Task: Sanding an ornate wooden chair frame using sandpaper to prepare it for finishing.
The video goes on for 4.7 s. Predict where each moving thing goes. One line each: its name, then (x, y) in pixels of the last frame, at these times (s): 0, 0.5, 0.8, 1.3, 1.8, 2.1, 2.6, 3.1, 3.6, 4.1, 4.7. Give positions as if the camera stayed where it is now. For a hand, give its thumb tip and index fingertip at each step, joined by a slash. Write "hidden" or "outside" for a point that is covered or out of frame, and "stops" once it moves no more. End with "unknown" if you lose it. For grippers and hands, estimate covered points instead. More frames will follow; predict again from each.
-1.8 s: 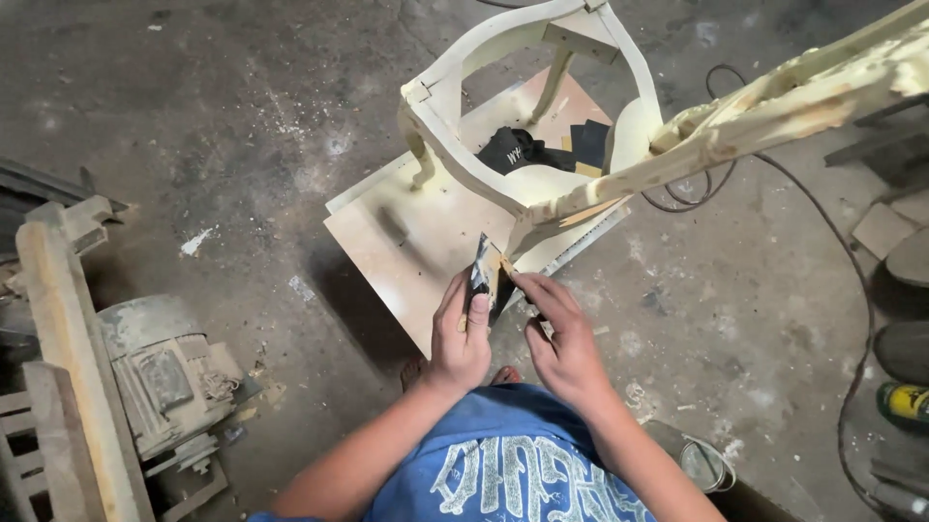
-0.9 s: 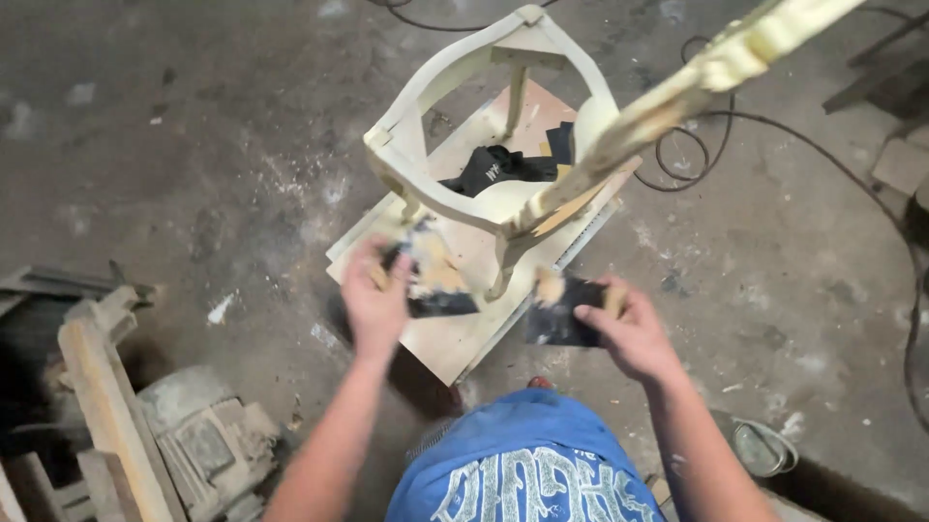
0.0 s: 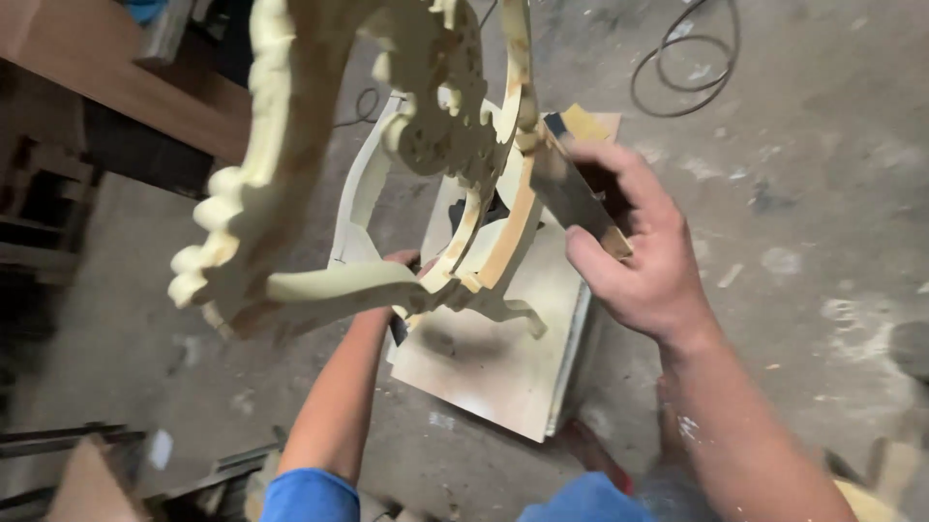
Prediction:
wide putty-covered scraper: (402, 319) (404, 329) (403, 334) (400, 334) (402, 333) (402, 333) (404, 332) (407, 325) (424, 317) (430, 314) (482, 384)
dark scraper with wooden grip: (575, 197) (498, 102) (460, 110) (498, 83) (503, 83) (512, 89) (483, 97) (462, 132) (614, 155) (603, 210) (615, 363)
left hand: (432, 262)/(413, 273) (435, 273)/(424, 276) (438, 267)/(420, 274) (439, 260)/(411, 275) (442, 259)/(414, 275) (442, 259)/(415, 274) (445, 257)/(414, 274) (424, 266)/(420, 270) (457, 257)/(434, 258) (456, 270)/(441, 260) (464, 376)/(467, 348)
right hand: (583, 232)/(567, 152) (513, 146)/(479, 30) (456, 129)/(457, 16) (521, 118)/(453, 17) (519, 112)/(474, 1) (531, 125)/(480, 11) (502, 128)/(455, 16) (484, 163)/(449, 53) (623, 202)/(603, 102) (607, 233)/(607, 181) (622, 386)/(598, 360)

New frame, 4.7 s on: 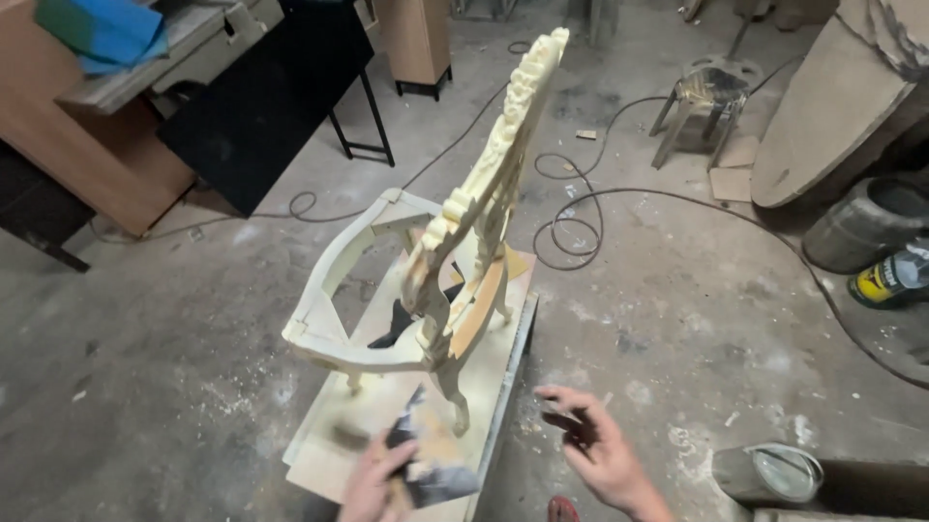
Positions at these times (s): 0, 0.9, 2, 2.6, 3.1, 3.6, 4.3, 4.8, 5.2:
wide putty-covered scraper: (427, 457) (589, 382) (541, 372) (433, 429) (425, 439) stops
dark scraper with wooden grip: (563, 418) (639, 337) (537, 313) hidden hidden hidden hidden hidden hidden
left hand: (413, 446)/(414, 422) (576, 370)/(578, 372) (536, 367)/(534, 372) (428, 424)/(401, 410) (430, 437)/(414, 366) stops
right hand: (566, 441)/(553, 412) (647, 345)/(634, 318) (659, 378)/(604, 319) (542, 270)/(503, 197) (514, 284)/(500, 201) (521, 288)/(511, 196) (501, 292)/(484, 203) (485, 307)/(483, 224) (523, 295)/(508, 218)

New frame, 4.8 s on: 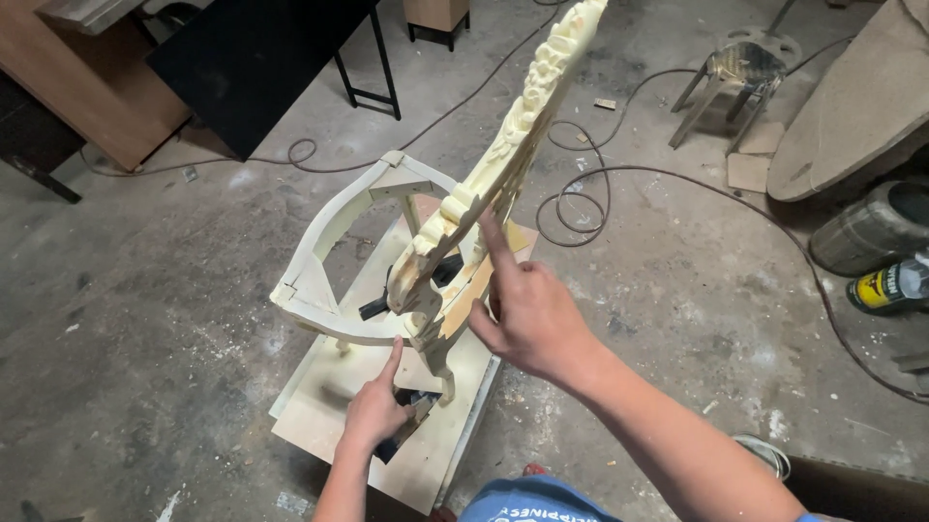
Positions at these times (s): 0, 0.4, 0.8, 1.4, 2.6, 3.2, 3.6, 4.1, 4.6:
wide putty-covered scraper: (406, 418) (408, 420) (397, 416) (392, 428) (409, 415) (416, 424) (418, 420) (407, 425) (427, 455)
left hand: (411, 410)/(399, 335) (411, 411)/(401, 334) (402, 407)/(397, 328) (398, 419)/(383, 353) (415, 406)/(388, 338) (421, 412)/(391, 339) (420, 410)/(395, 337) (413, 413)/(394, 383) (410, 460)/(402, 446)
right hand: (479, 297)/(485, 211) (520, 295)/(513, 208) (571, 258)/(578, 167) (579, 213)/(537, 144) (592, 118)/(539, 143) (586, 144)/(536, 146) (591, 173)/(537, 137) (591, 179)/(547, 134) (544, 348)/(501, 340)

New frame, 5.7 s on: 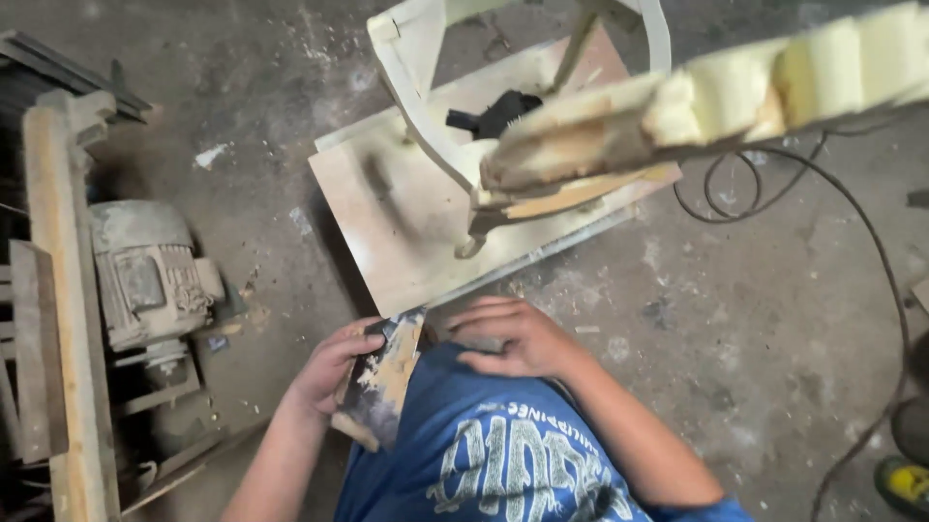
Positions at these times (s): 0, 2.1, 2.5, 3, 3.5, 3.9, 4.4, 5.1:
wide putty-covered scraper: (380, 377) (477, 378) (652, 319) (640, 322) (618, 331) (614, 330) (599, 321) (435, 326)
dark scraper with wooden grip: (356, 429) hidden (676, 379) (639, 403) (606, 413) (597, 419) (587, 408) hidden
small narrow putty applicator: hidden (678, 122) (789, 200) (778, 295) (727, 324) (686, 328) (669, 338) (809, 247)
left hand: (381, 342)/(398, 326) (489, 387)/(463, 370) (646, 326)/(639, 310) (629, 322)/(640, 272) (605, 333)/(621, 262) (598, 330)/(623, 269) (586, 331)/(612, 275) (424, 314)/(404, 256)
right hand: (463, 357)/(453, 342) (677, 126)/(672, 127) (792, 212)/(785, 200) (805, 316)/(790, 303) (756, 359)/(741, 340) (724, 363)/(702, 334) (711, 367)/(680, 339) (812, 267)/(835, 280)

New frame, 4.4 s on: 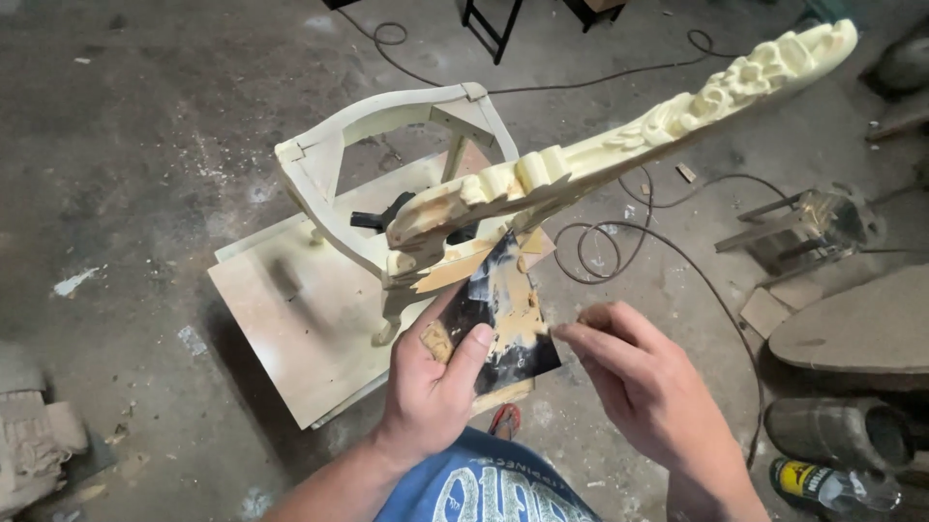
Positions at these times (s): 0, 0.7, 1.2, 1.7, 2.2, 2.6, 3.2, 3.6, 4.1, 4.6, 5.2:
wide putty-covered scraper: (496, 319) (360, 375) (309, 333) (295, 329) (291, 334) (294, 333) (300, 332) (303, 328) stops
small narrow putty applicator: (555, 332) (626, 248) (615, 265) hidden hidden hidden (594, 279) hidden hidden hidden hidden
left hand: (488, 327)/(500, 283) (348, 364)/(324, 314) (324, 306)/(336, 226) (319, 318)/(356, 236) (318, 318)/(352, 238) (322, 318)/(354, 238) (329, 314)/(359, 234) stops
right hand: (588, 347)/(562, 331) (631, 261)/(646, 267) (611, 257)/(607, 237) (595, 206)/(599, 246) (611, 224)/(595, 235) (609, 231)/(600, 255) (582, 235)/(594, 221) (567, 221)/(603, 205) (576, 222)/(596, 223) (588, 216)/(603, 251) (579, 217)/(606, 211)

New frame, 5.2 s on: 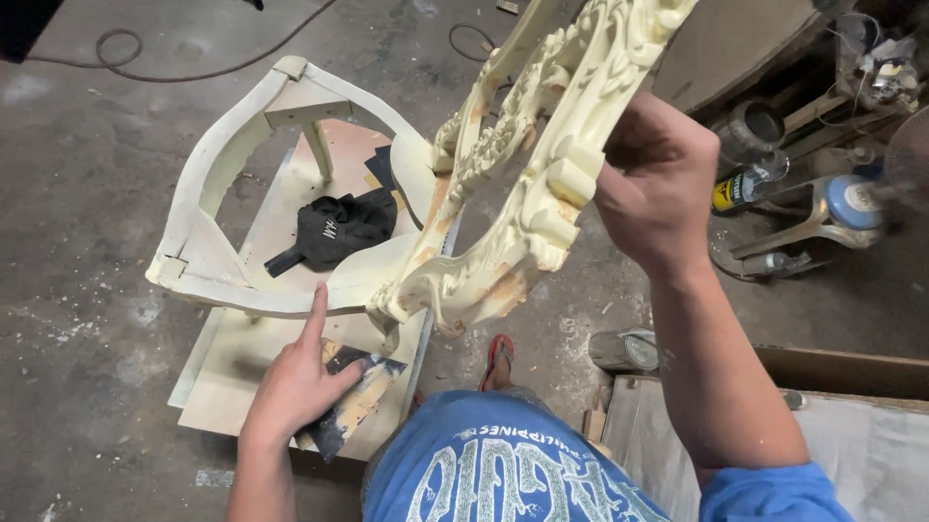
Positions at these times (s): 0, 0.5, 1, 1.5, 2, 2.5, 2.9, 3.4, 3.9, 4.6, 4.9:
wide putty-covered scraper: (348, 396) (350, 394) (353, 391) (356, 394) (357, 402) (360, 451) (499, 390) (544, 380) (542, 399) stops
small narrow putty applicator: hidden hidden hidden hidden (626, 152) (583, 153) (586, 119) (582, 103) (549, 168) (524, 181) (522, 173)
left hand: (361, 367)/(320, 281) (363, 361)/(320, 278) (366, 359)/(324, 277) (372, 363)/(330, 282) (369, 368)/(330, 291) (363, 414)/(356, 382) (485, 357)/(467, 343) (521, 350)/(499, 342) (500, 373)/(496, 355) stops
right hand: (554, 141)/(571, 117) (549, 165)/(566, 159) (548, 172)/(565, 170) (538, 176)/(549, 154) (618, 159)/(607, 141) (590, 165)/(587, 146) (597, 130)/(588, 117) (594, 111)/(576, 92) (558, 170)/(543, 169) (531, 187)/(514, 182) (528, 181)/(491, 139)

